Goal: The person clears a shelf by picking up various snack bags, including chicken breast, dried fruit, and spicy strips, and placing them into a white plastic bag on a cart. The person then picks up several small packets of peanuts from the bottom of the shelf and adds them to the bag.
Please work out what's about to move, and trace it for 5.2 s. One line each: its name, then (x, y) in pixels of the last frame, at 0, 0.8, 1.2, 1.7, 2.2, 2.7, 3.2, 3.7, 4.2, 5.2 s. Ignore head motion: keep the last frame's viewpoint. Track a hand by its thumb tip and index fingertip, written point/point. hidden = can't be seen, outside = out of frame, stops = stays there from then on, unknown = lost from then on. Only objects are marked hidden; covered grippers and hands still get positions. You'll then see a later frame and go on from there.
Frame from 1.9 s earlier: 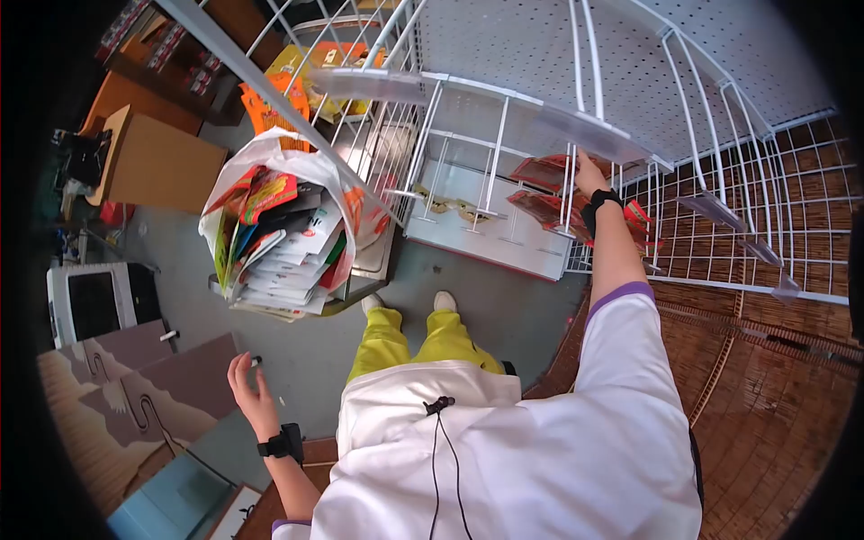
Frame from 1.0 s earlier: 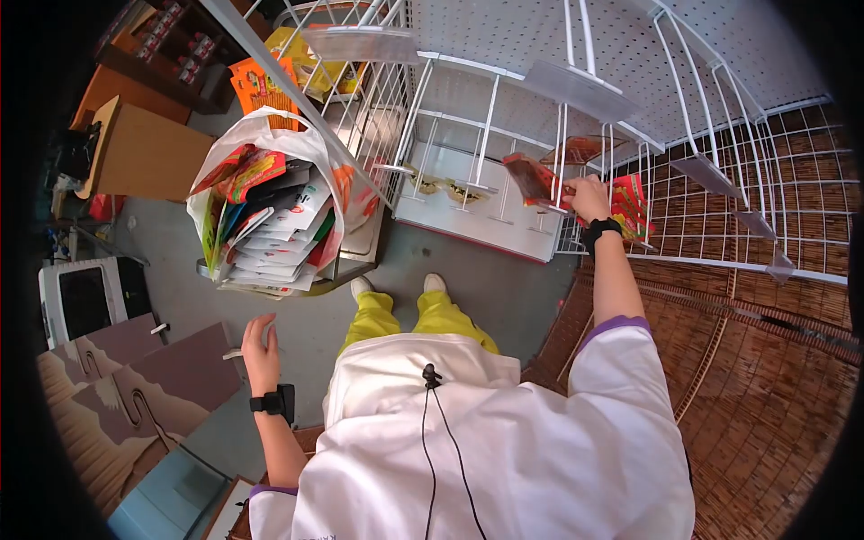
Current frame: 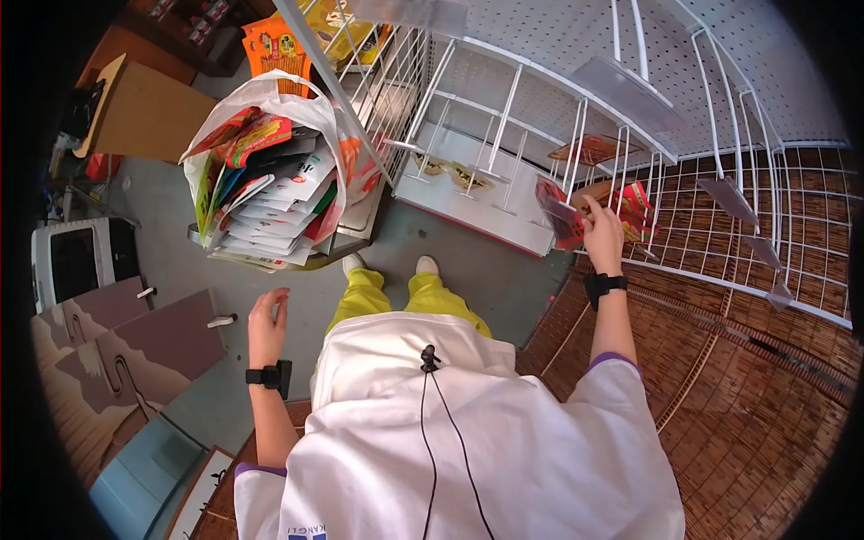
red snack packet with brown window: (559, 213) (454, 260) (226, 142) (197, 38) (278, 79) (285, 55) stops
red snack packet with yellow sticks picture: (635, 209) (635, 209) (635, 209) (635, 209) (635, 209) (635, 209) (635, 209) (635, 209) (617, 220) (603, 244)
left hand: (282, 303)/(285, 290) (265, 285)/(268, 274) (186, 125)/(185, 100) (224, 126)/(232, 122) (209, 143)/(214, 132) (170, 200)/(170, 180) (212, 217)/(216, 199) (329, 284)/(339, 271) (349, 296)/(362, 279) (358, 316)/(362, 301)
right hand: (589, 222)/(587, 197) (485, 269)/(470, 256) (167, 166)/(142, 142) unknown

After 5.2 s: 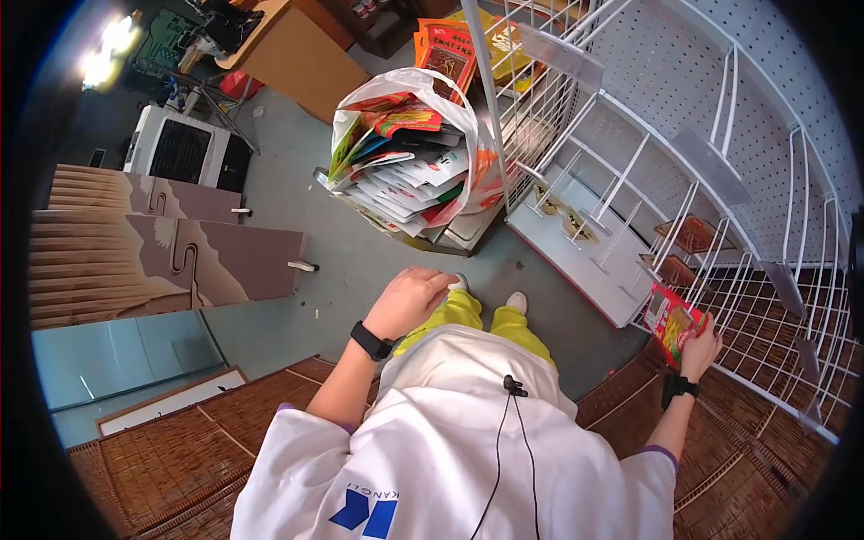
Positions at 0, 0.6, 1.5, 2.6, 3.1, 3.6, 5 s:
red snack packet with yellow sticks picture: (674, 324) (624, 357) (443, 66) (491, 94) (485, 85) stops
orange dried tofu packets: (690, 235) (690, 235) (690, 235) (690, 235) (690, 235) (690, 235) (665, 264)
left hand: (445, 292)/(454, 282) (424, 271)/(434, 261) (300, 200)/(305, 190) (297, 198)/(303, 189) (302, 196)/(307, 189) (319, 173)/(325, 166) (405, 286)/(414, 275)
right hand: (697, 331)/(711, 311) (649, 358)/(667, 322) (426, 38)/(428, 38) (475, 66)/(476, 68) (467, 62)/(466, 63) (455, 171)/(448, 156) (696, 264)/(695, 261)

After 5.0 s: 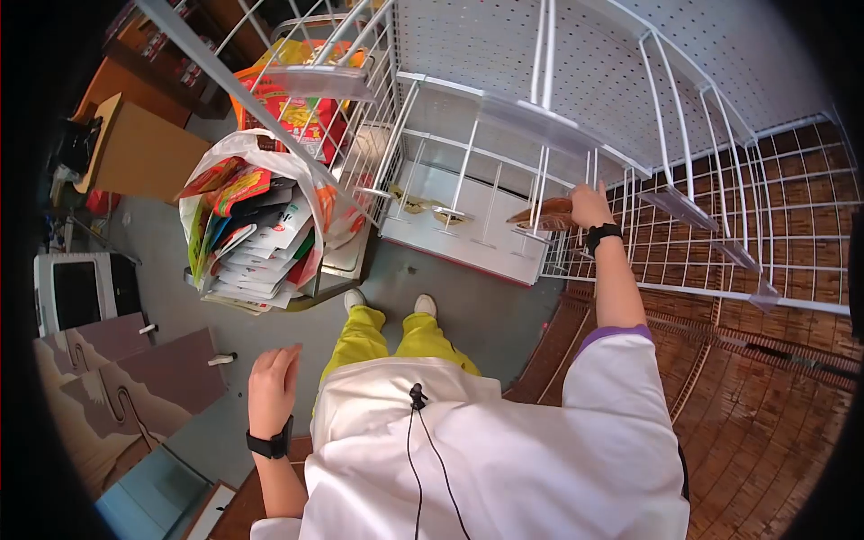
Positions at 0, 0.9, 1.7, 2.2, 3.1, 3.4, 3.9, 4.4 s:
orange dried tofu packets: (545, 215) (533, 255) (504, 262) (504, 293) (58, 255) (76, 281) (92, 301) (102, 285)
left hand: (293, 364)/(296, 350) (298, 359)/(301, 345) (295, 348)/(297, 338) (263, 338)/(265, 325) (209, 243)/(199, 199) (207, 233)/(202, 202) (206, 241)/(199, 200) (205, 242)/(197, 202)
right hand: (577, 203)/(575, 201) (569, 235)/(568, 236) (556, 243)/(555, 238) (559, 275)/(576, 252) (159, 271)/(148, 259) (160, 315)/(150, 305) (189, 345)/(176, 333) (189, 322)/(183, 316)

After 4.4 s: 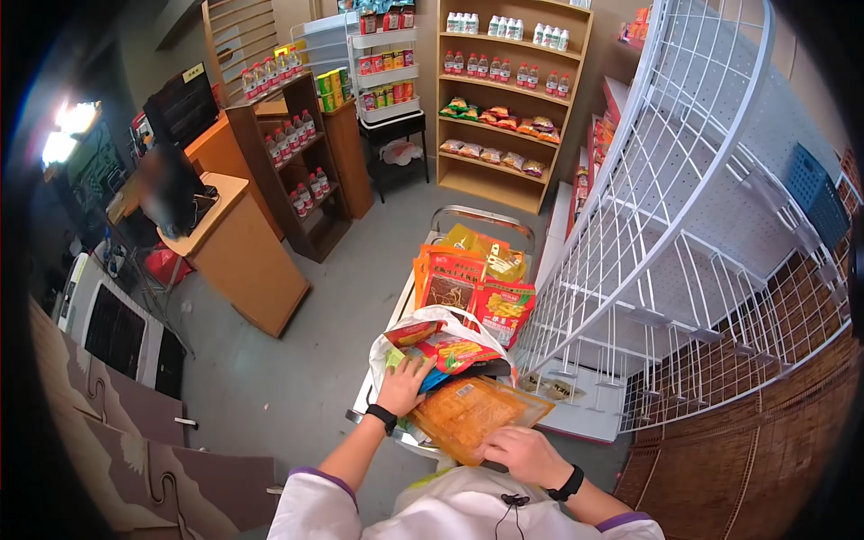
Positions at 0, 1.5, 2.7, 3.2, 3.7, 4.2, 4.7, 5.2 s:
orange dried tofu packets: (475, 416) (475, 414) (466, 411) (471, 418) (473, 350) (433, 347) (429, 369) (478, 282)
left hand: (423, 395)/(434, 359) (427, 392)/(454, 382) (415, 388)/(424, 379) (423, 395)/(437, 367) (414, 391)/(411, 363) (411, 413)/(414, 393) (414, 412)/(417, 389) (381, 287)/(387, 289)
right hand: (494, 458)/(484, 454) (503, 437)/(483, 416) (495, 416)/(490, 410) (505, 420)/(494, 407) (518, 341)/(508, 326) (459, 326)/(459, 321) (455, 385)/(451, 373) (531, 285)/(522, 273)

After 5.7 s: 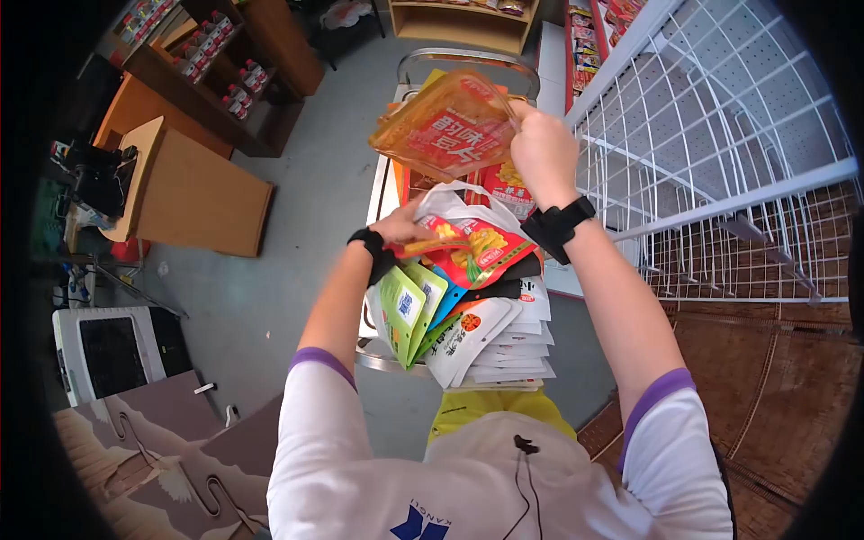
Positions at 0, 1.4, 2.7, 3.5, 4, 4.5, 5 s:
orange dried tofu packets: (445, 128) (448, 151) stops
small clear peanut packet: (580, 258) (580, 258) (573, 261) (548, 306) (538, 378) (533, 388) (529, 397)
small clear peanut packet: (546, 248) (546, 248) (546, 248) (546, 248) (546, 248) (546, 248) (545, 277)
left hand: (436, 233)/(431, 198) (359, 364)/(344, 344) (512, 424)/(509, 415) (547, 373)/(547, 357) (542, 391)/(549, 384) (511, 413)/(514, 407) (519, 412)/(521, 407)
right hand: (520, 126)/(505, 112) (603, 328)/(600, 325) (579, 271)/(578, 269) (570, 323)/(564, 320) (578, 307)/(571, 303) (561, 262)/(554, 251) (561, 275)/(560, 276)

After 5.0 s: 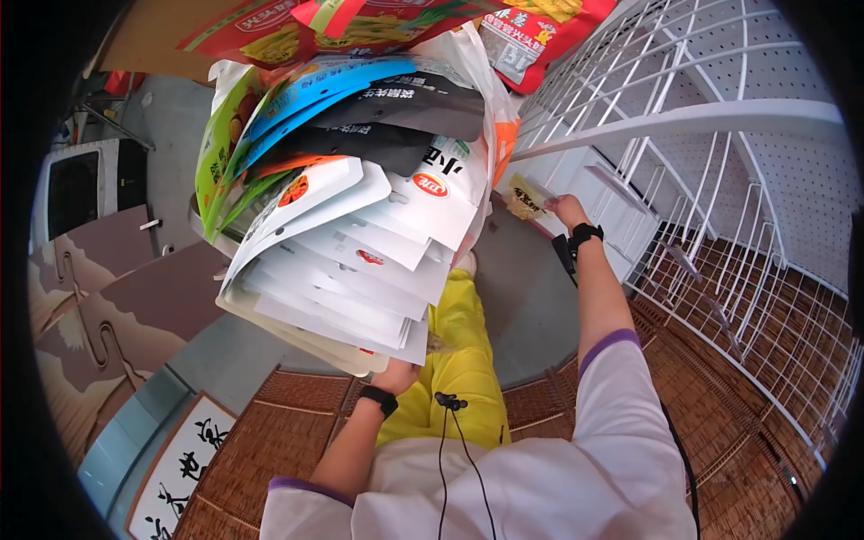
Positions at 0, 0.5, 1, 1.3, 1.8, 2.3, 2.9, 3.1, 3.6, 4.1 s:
small clear peanut packet: (433, 344) (381, 358) (213, 402) (130, 416) hidden hidden hidden hidden hidden hidden
small clear peanut packet: (527, 198) (517, 252) (472, 404) (324, 496) hidden hidden (115, 449) hidden (119, 70) outside
left hand: (412, 359)/(418, 353) (387, 365)/(398, 356) (234, 390)/(237, 380) (152, 388)/(164, 373) unknown
right hand: (549, 205)/(547, 207) (536, 270)/(538, 270) (504, 417)/(508, 401) (415, 517)/(408, 496) (137, 514)/(114, 487) unknown

